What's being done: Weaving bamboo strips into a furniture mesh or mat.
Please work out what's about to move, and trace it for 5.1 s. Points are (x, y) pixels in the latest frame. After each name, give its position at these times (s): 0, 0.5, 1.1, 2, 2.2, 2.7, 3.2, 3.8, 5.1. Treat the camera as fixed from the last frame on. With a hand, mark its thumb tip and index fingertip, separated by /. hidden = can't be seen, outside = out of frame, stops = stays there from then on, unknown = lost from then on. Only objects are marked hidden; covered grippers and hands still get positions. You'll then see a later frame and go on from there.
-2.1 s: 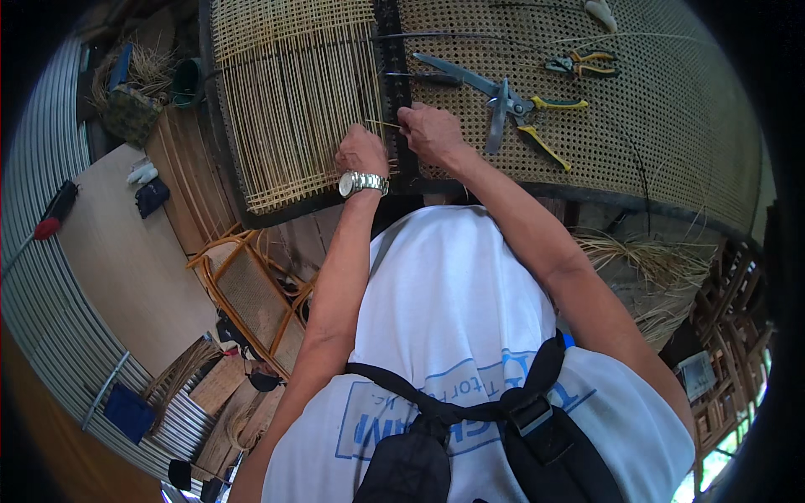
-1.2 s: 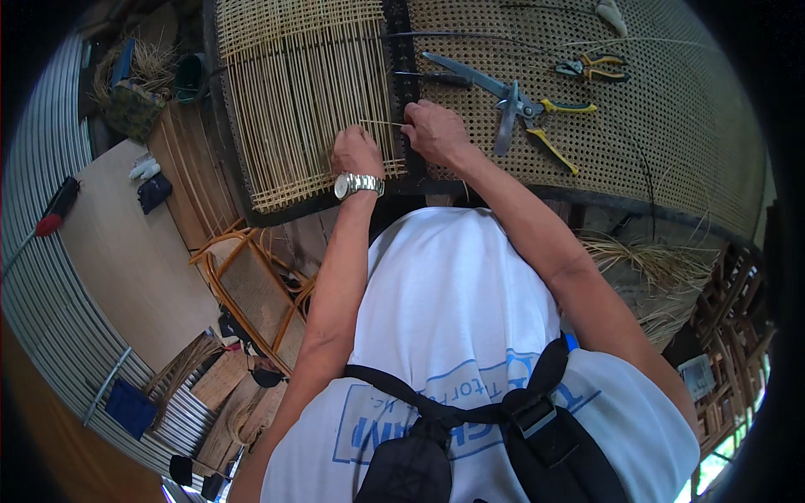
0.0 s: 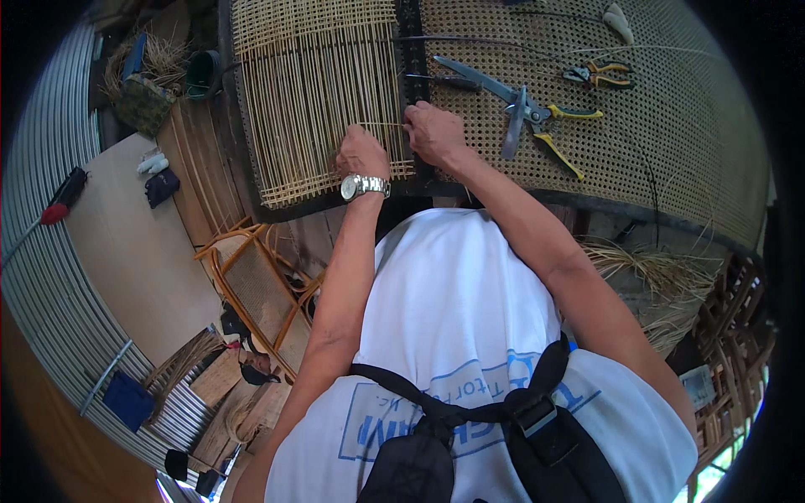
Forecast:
thin bamboo weaving strip: (384, 123) (384, 124) (379, 123) (369, 147) (335, 169) (353, 163) (349, 156) (347, 160) (333, 167)
short flat metal blade: (516, 122) (516, 122) (516, 122) (516, 122) (516, 122) (516, 122) (516, 122) (516, 122) (414, 65)
left hand: (366, 134)/(359, 138) (361, 135)/(353, 139) (357, 135)/(352, 138) (301, 177)/(295, 178) (215, 222)/(212, 221) (251, 199)/(253, 194) (230, 184)/(228, 186) (243, 181)/(248, 174) (268, 181)/(266, 184)
right hand: (409, 126)/(415, 122) (413, 125)/(416, 122) (410, 124)/(414, 121) (437, 151)/(438, 149) (459, 166)/(461, 163) (511, 197)/(517, 197) (580, 218)/(594, 214) (563, 121)/(576, 115) (430, 92)/(430, 89)

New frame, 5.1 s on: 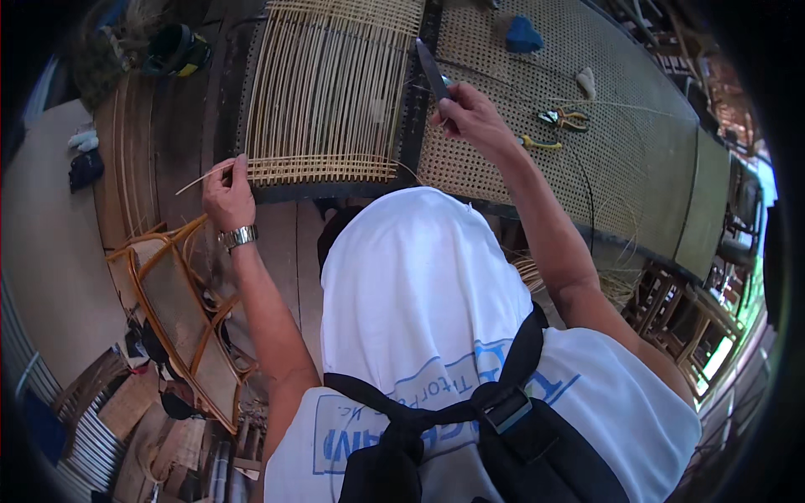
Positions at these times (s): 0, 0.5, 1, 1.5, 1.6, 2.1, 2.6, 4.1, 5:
short flat metal blade: (434, 75) (412, 144) (395, 156) (383, 156) (395, 131) (396, 143) (405, 148) (422, 135) (405, 151)
right hand: (442, 102)/(437, 100) (423, 138)/(417, 135) (414, 136)/(406, 134) (414, 124)/(407, 120) (408, 130)/(402, 130) (409, 135)/(402, 133) (418, 140)/(413, 141) (438, 142)/(434, 142) (423, 142)/(419, 142)

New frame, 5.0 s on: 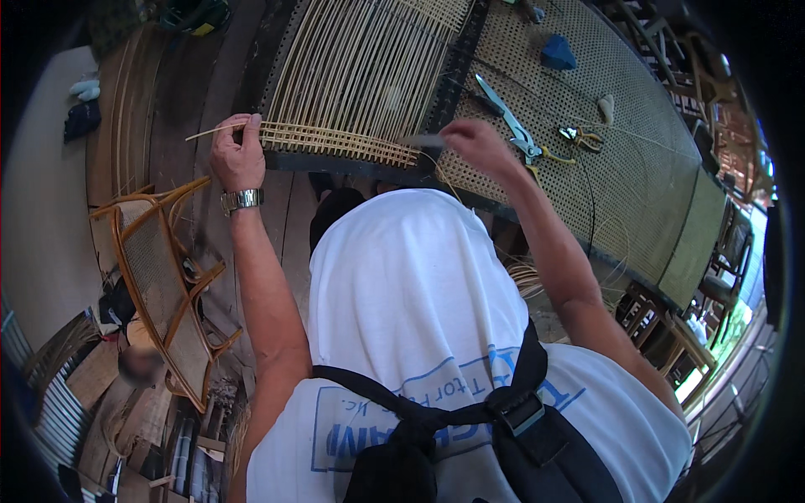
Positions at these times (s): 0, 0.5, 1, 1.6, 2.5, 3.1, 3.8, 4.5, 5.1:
short flat metal blade: (430, 141) (420, 142) (413, 145) (432, 105) (428, 98) (447, 91) (434, 141) (480, 118) (480, 118)
right hand: (449, 135)/(444, 134) (438, 138)/(433, 139) (439, 129)/(435, 127) (446, 112)/(441, 110) (438, 111)/(431, 109) (456, 109)/(449, 106) (452, 140)/(447, 138) (437, 162)/(448, 157) (429, 151)/(443, 158)

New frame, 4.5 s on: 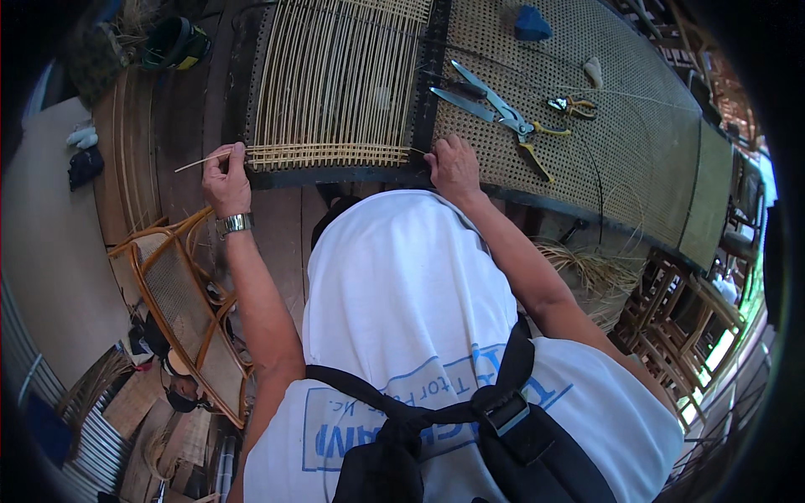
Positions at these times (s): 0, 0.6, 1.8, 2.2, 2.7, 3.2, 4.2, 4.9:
thin bamboo weaving strip: (321, 146) (319, 146) (342, 141) (343, 146) (345, 151) (373, 150) (318, 149) (318, 149)
yellow-handled pruning shears: (528, 136) (528, 136) (524, 136) (546, 180) (422, 218) (425, 194) (533, 150) (532, 146)
short bamboo strip piece: hidden hidden hidden hidden hidden hidden (440, 225) (406, 150)
left hand: (236, 144)/(234, 149) (235, 145)/(233, 151) (254, 99)/(248, 91) (425, 162)/(432, 158) (449, 168)/(449, 170) (450, 168)/(452, 170) (427, 215)/(424, 216) (398, 152)/(402, 140)
right hand: (428, 157)/(439, 150) (419, 147)/(434, 151) (519, 163)/(542, 125) (533, 196)/(555, 177) (413, 238)/(433, 217) (411, 207)/(427, 196) (495, 165)/(530, 153) (421, 159)/(423, 154)

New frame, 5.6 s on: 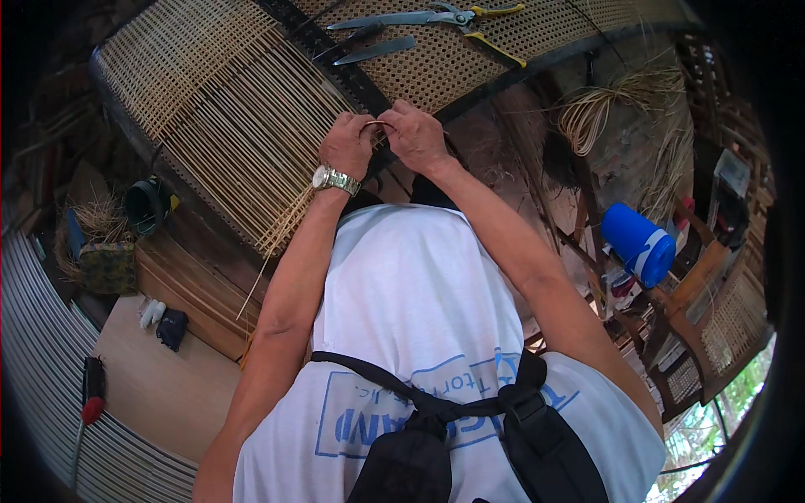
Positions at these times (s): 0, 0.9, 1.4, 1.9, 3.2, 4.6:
black-handled awl: (356, 39) (356, 39) (356, 39) (340, 38) (412, 133) (373, 128)
short bamboo strip piece: (376, 122) (397, 94) (393, 80) hidden (421, 125) hidden
left hand: (373, 126)/(371, 121) (377, 127)/(371, 126) (375, 123)/(367, 125) (371, 128)/(368, 126) (378, 129)/(372, 129) (328, 175)/(330, 173)
right hand: (385, 123)/(386, 119) (413, 101)/(416, 97) (410, 89)/(411, 85) (368, 50)/(360, 32) (415, 137)/(426, 132) (362, 71)/(391, 76)

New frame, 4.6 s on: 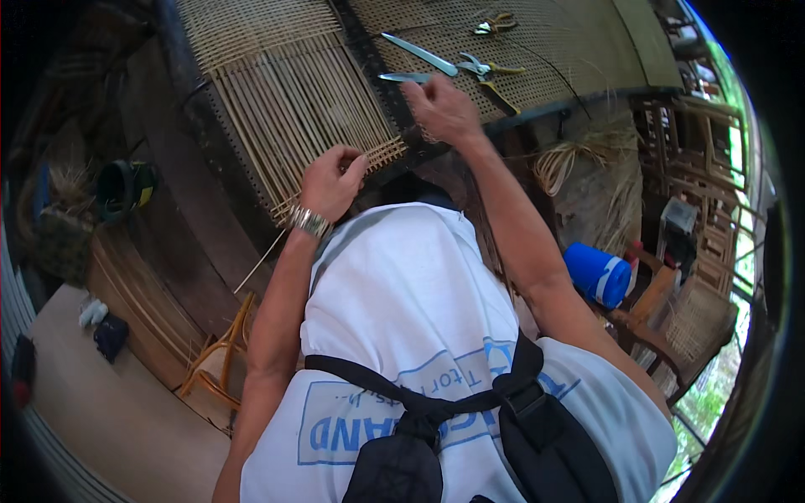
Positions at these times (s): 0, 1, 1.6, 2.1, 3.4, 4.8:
long thin bamboo strip: hidden (344, 264) (296, 280) (275, 178) (426, 48) (333, 158)
left hand: (365, 160)/(362, 162) (262, 272)/(271, 263) (238, 251)/(246, 256) (258, 181)/(263, 173) (286, 88)/(277, 96) (315, 167)/(316, 159)
right hand: (413, 86)/(427, 100) (436, 145)/(435, 122) (402, 141)/(395, 125) (316, 184)/(291, 143) (517, 41)/(515, 49) (348, 153)/(335, 158)

